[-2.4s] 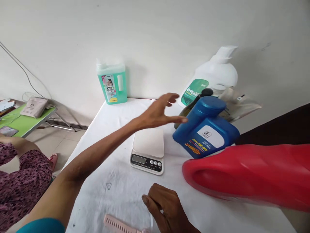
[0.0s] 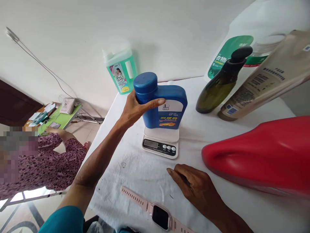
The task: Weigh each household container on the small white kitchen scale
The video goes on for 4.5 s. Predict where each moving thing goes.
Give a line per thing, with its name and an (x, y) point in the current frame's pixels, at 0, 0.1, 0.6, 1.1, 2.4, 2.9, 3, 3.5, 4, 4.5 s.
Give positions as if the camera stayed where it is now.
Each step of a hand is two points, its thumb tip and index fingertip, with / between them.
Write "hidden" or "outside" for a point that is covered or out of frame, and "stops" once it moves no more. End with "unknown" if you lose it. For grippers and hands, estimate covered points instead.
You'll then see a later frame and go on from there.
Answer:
blue plastic bottle: (162, 106) (163, 105) (163, 103) (163, 103) (158, 101) (141, 79) (141, 79) (140, 73) (138, 75) (138, 75)
dark olive pump bottle: (219, 87) (219, 87) (219, 87) (219, 87) (219, 87) (219, 87) (219, 87) (219, 87) (222, 85) (202, 72)
left hand: (169, 101)/(157, 91) (163, 100)/(154, 88) (126, 112)/(132, 115) (126, 111)/(133, 115) (160, 100)/(152, 94) (144, 76)/(135, 75) (144, 76)/(134, 75) (143, 73)/(130, 73) (236, 98)/(217, 81) (213, 84)/(203, 75)
right hand: (169, 169)/(180, 183) (170, 169)/(180, 183) (172, 167)/(183, 181) (172, 167)/(183, 179) (174, 166)/(180, 175) unknown

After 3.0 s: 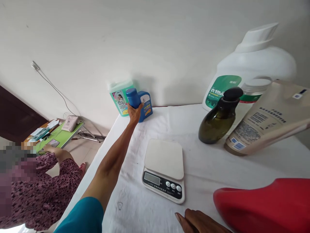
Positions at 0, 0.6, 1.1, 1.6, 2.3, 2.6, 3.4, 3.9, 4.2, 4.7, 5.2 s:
dark olive pump bottle: (218, 122) (218, 122) (220, 119) (198, 107) (158, 135) (158, 135) (159, 134) (159, 134) (159, 134) (158, 135) (156, 100)
left hand: (144, 103)/(135, 102) (144, 100)/(131, 99) (239, 136)/(215, 114) (211, 121)/(199, 110) (165, 150)/(158, 138) (166, 154)/(160, 134) (134, 141)/(135, 145) (136, 144)/(136, 146) (134, 142)/(136, 145) (167, 150)/(154, 140) (163, 107)/(153, 104)

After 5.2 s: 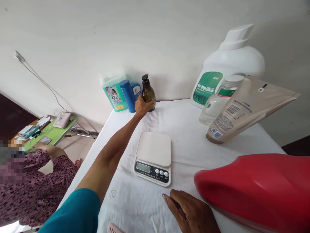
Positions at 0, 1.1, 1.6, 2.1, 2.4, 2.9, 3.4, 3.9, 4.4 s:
beige squeeze tube: (246, 110) (246, 110) (244, 103) (180, 119) (146, 127) stops
left hand: (154, 101)/(145, 99) (257, 125)/(236, 102) (269, 129)/(229, 109) unknown

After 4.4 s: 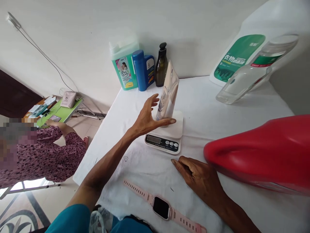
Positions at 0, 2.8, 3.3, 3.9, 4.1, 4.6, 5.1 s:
red detergent jug: (266, 154) hidden (166, 89) (167, 96) stops

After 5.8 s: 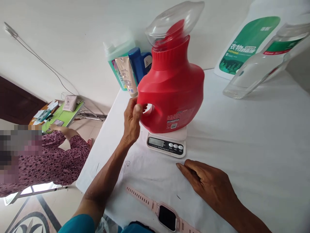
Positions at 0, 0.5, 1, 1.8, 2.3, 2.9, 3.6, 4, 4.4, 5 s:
red detergent jug: (171, 93) (156, 89) (118, 93) (121, 89) stops
clear bottle with white cap: (259, 66) (259, 66) (259, 66) (259, 66) (260, 65) (219, 90) (176, 100) (175, 101) (180, 103) (180, 103)
left hand: (137, 103)/(145, 107) (134, 84)/(131, 105) (102, 88)/(104, 105) (115, 94)/(108, 95) (131, 108)/(136, 114) (136, 110)/(139, 116) stops
right hand: (181, 165)/(190, 176) (181, 165)/(189, 175) (181, 164)/(188, 173) (195, 151)/(205, 163) (224, 75)/(265, 65) (195, 93)/(215, 86) (152, 116)/(165, 106) (151, 117)/(165, 107) (203, 121)/(205, 125) (204, 128)/(202, 132)

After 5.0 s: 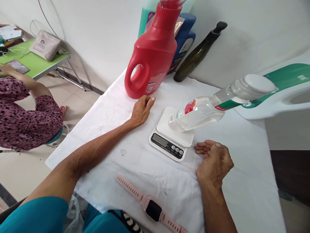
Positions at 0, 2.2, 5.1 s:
clear bottle with white cap: (208, 109) (178, 66) (179, 65)
large white jug with green label: (281, 91) (281, 91) (248, 92)
right hand: (217, 142)/(205, 142) (171, 80)/(183, 71) (281, 102)/(292, 136)

